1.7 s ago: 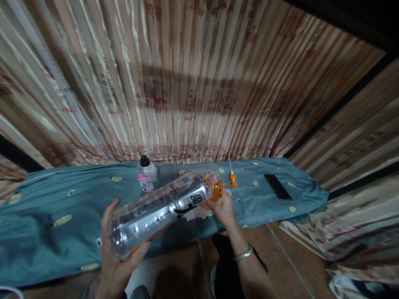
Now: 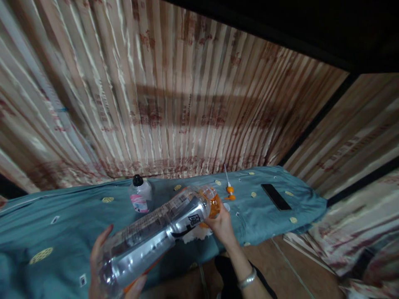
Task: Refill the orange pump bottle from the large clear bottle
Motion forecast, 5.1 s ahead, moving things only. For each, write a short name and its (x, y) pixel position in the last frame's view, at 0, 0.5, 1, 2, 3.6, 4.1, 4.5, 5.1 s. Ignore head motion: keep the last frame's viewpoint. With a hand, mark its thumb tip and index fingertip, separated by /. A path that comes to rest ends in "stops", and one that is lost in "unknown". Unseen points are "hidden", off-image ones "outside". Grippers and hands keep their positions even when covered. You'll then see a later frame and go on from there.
left hand: (138, 261)/(108, 227) (138, 260)/(108, 227) (140, 260)/(108, 226) (142, 258)/(112, 226) (140, 256)/(108, 222) (141, 257)/(110, 222) (143, 257)/(107, 223) (141, 255)/(120, 231)

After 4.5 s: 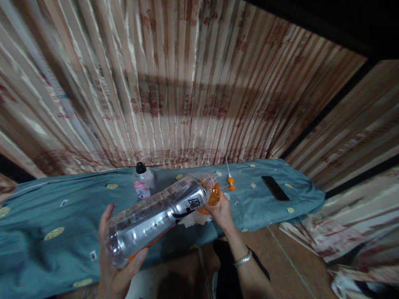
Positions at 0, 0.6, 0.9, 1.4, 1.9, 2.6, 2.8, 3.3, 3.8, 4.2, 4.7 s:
left hand: (146, 236)/(111, 206) (144, 235)/(124, 213) (144, 234)/(125, 213) (143, 232)/(128, 213) (143, 234)/(127, 213) (140, 241)/(123, 218) (138, 243)/(119, 219) (137, 241)/(116, 217) (140, 243)/(117, 215) (137, 246)/(116, 216) (137, 245)/(115, 213)

